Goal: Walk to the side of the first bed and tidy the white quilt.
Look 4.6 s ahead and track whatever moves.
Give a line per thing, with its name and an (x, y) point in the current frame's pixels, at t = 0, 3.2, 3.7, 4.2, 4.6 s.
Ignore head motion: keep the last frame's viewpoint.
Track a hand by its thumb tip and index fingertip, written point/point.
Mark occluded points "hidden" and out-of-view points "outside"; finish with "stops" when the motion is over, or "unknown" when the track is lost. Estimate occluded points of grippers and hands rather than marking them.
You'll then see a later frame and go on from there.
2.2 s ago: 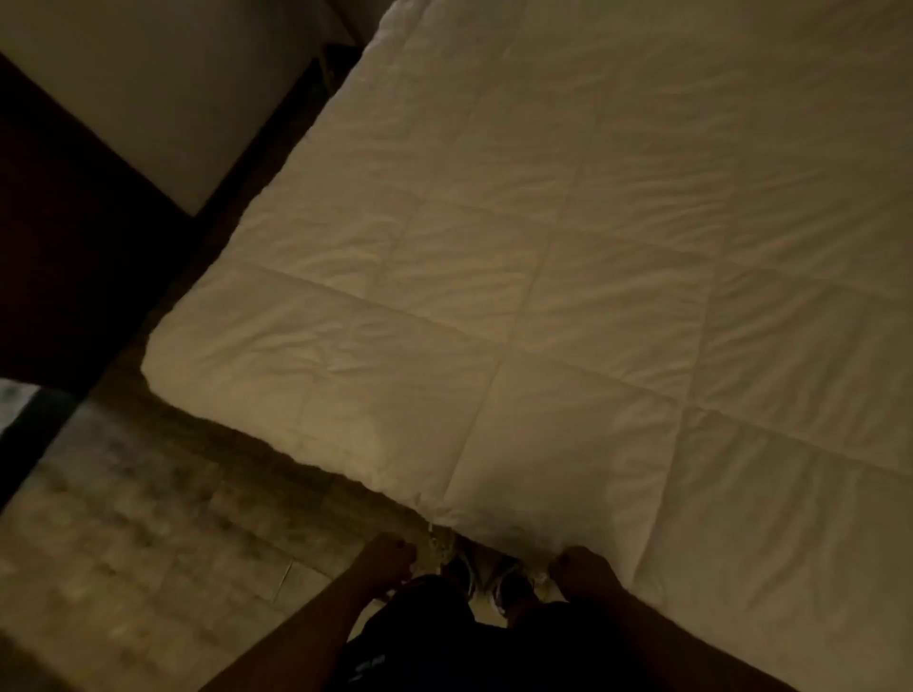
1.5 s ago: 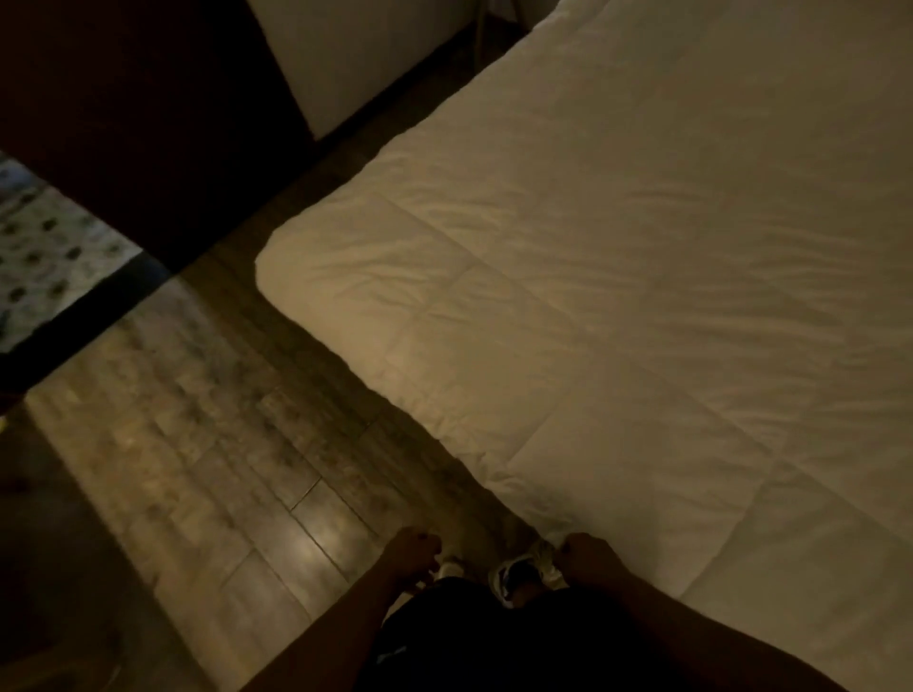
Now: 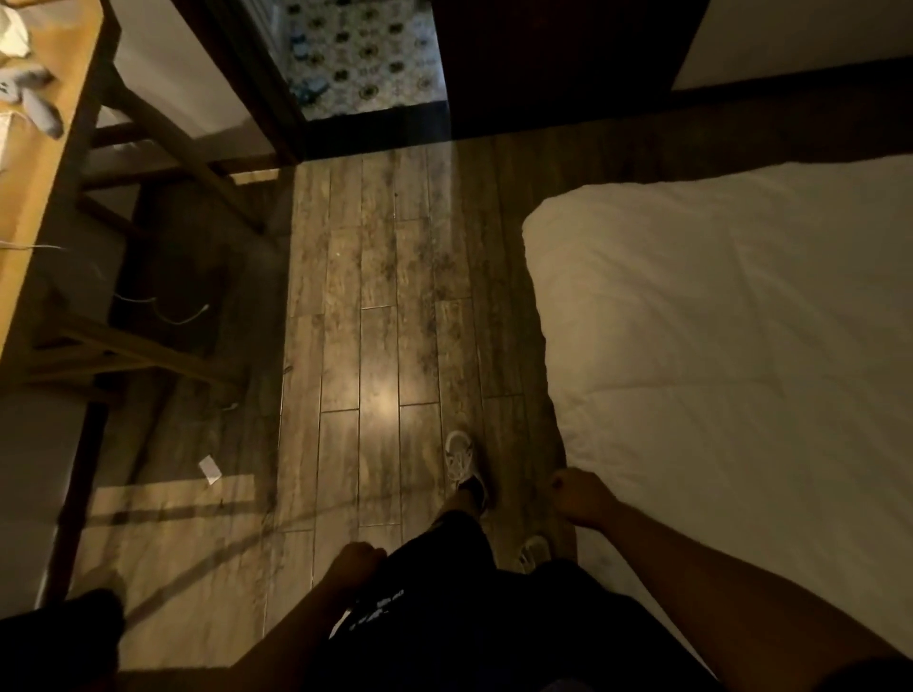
left hand: (404, 567)/(390, 573) outside outside outside outside
right hand: (545, 494)/(547, 501) (837, 32)/(829, 33) unknown

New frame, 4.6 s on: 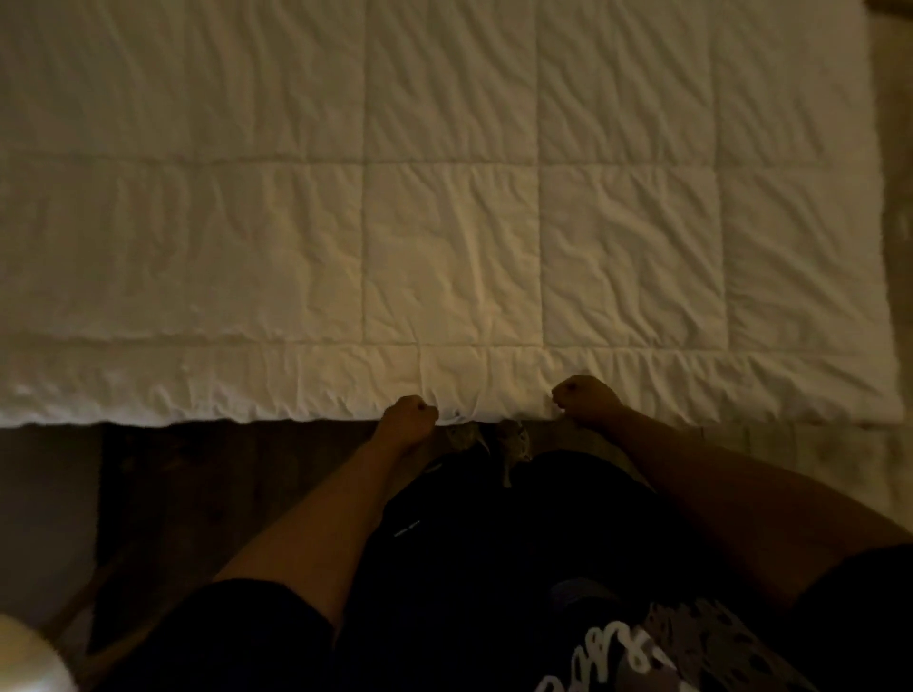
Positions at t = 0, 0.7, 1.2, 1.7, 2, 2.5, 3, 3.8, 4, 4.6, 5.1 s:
white quilt: (442, 171) (442, 171) (442, 171) (782, 229) (785, 236) (843, 233) (849, 164) (631, 42) (586, 40) (573, 93) (491, 121)
left hand: (431, 409)/(427, 419) (606, 349)/(591, 350) (810, 353)/(794, 340) (872, 432)/(886, 389) (838, 421)/(877, 390) (876, 409)/(892, 394) (860, 349)/(885, 329) (701, 234)/(717, 238) (692, 122)/(695, 170) (685, 196)/(672, 212) (542, 208)/(540, 218)
right hand: (553, 394)/(557, 401) (680, 378)/(674, 384) (848, 404)/(832, 411) outside/(881, 421) (900, 403)/(873, 408) outside outside (771, 171)/(742, 178) (717, 190)/(714, 187) (654, 279)/(700, 237) (584, 308)/(574, 253)

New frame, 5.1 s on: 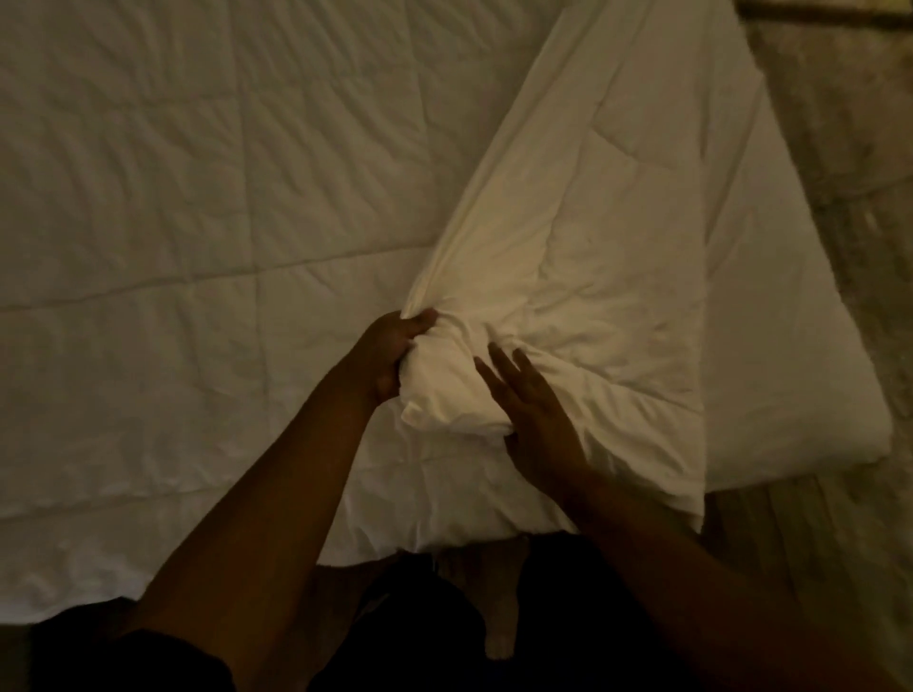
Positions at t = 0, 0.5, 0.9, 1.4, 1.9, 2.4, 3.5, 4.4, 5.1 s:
white quilt: (342, 228) (235, 306) (280, 343) (290, 343) (301, 337) (277, 355) (318, 362) (436, 264) (436, 264)
left hand: (427, 315)/(434, 322) (234, 489)/(252, 481) (262, 509)/(268, 502) (266, 416)/(253, 421) (206, 373)/(200, 371) (223, 441)/(229, 460) (370, 546)/(368, 506) (512, 534)/(491, 532) (543, 605)/(522, 589)
right hand: (506, 423)/(474, 364) (332, 552)/(283, 518) (386, 561)/(355, 518) (451, 586)/(459, 523) (449, 585)/(438, 548) (435, 581)/(428, 556) (547, 527)/(558, 509) (607, 565)/(613, 572) (610, 686)/(606, 685)

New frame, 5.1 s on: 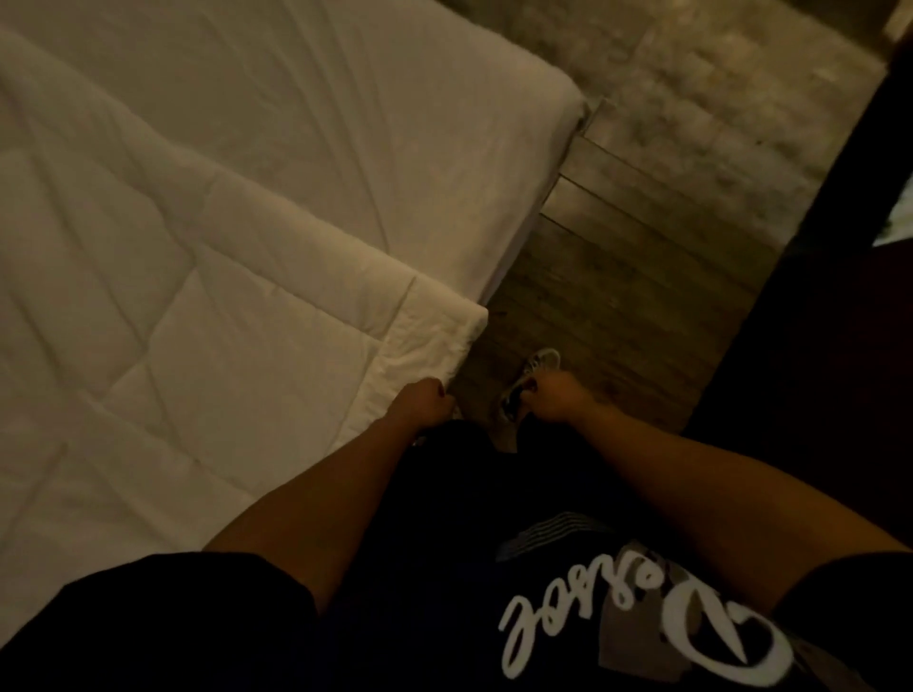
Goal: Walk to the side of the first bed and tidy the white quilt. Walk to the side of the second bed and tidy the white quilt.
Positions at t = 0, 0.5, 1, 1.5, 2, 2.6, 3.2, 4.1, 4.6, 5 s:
left hand: (451, 396)/(440, 402) (522, 319)/(510, 332) (543, 257)/(537, 273) (646, 4)/(657, 5) outside outside outside outside outside unknown
right hand: (524, 393)/(529, 396) (622, 359)/(622, 372) (728, 206)/(737, 220) (828, 44)/(845, 47) outside outside outside outside outside outside

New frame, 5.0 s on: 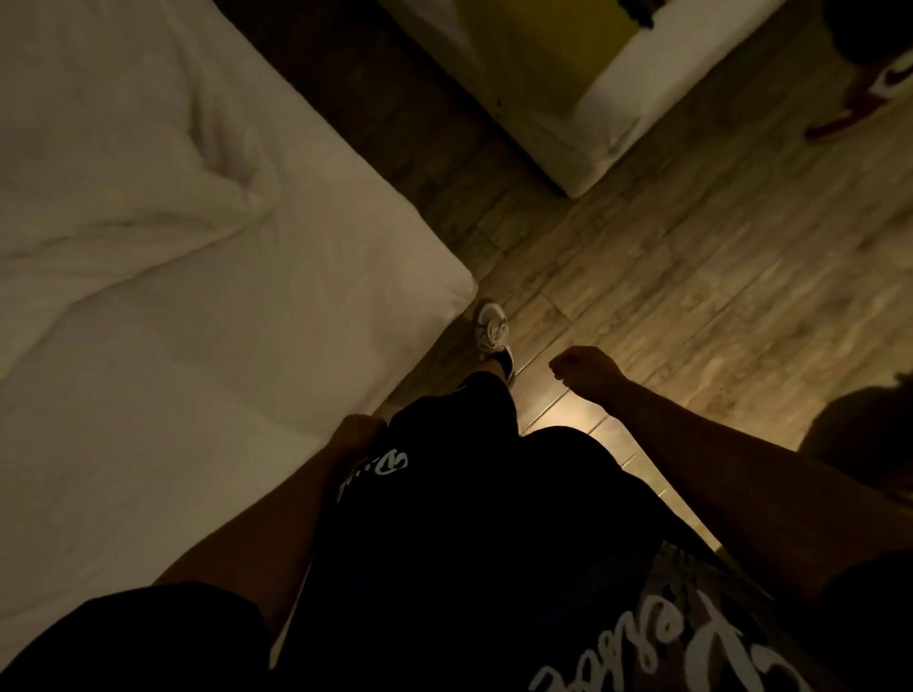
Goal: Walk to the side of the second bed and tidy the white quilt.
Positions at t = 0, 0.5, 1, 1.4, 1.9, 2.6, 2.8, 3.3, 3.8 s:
white quilt: (100, 143) (100, 143) (100, 143) (100, 143) (100, 143) (100, 143) (100, 143) outside outside
right hand: (555, 367)/(555, 373) (592, 207)/(598, 222) (476, 40)/(483, 53) outside outside outside outside (82, 82)/(115, 89) outside

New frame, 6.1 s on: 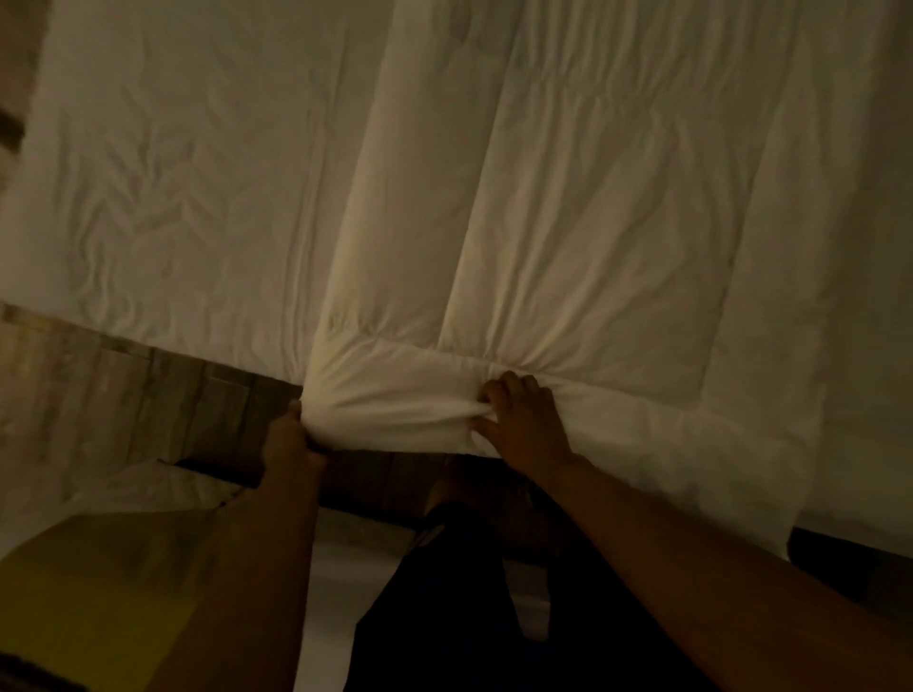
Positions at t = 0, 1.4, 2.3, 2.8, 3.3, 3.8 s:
white quilt: (628, 228) (818, 205) stops
left hand: (303, 404)/(312, 402) (488, 395)/(454, 349) (672, 450)/(640, 434) (772, 529)/(731, 504) outside outside
right hand: (472, 427)/(489, 403) (647, 437)/(676, 399) (761, 529)/(771, 497) (856, 578)/(840, 579) outside outside

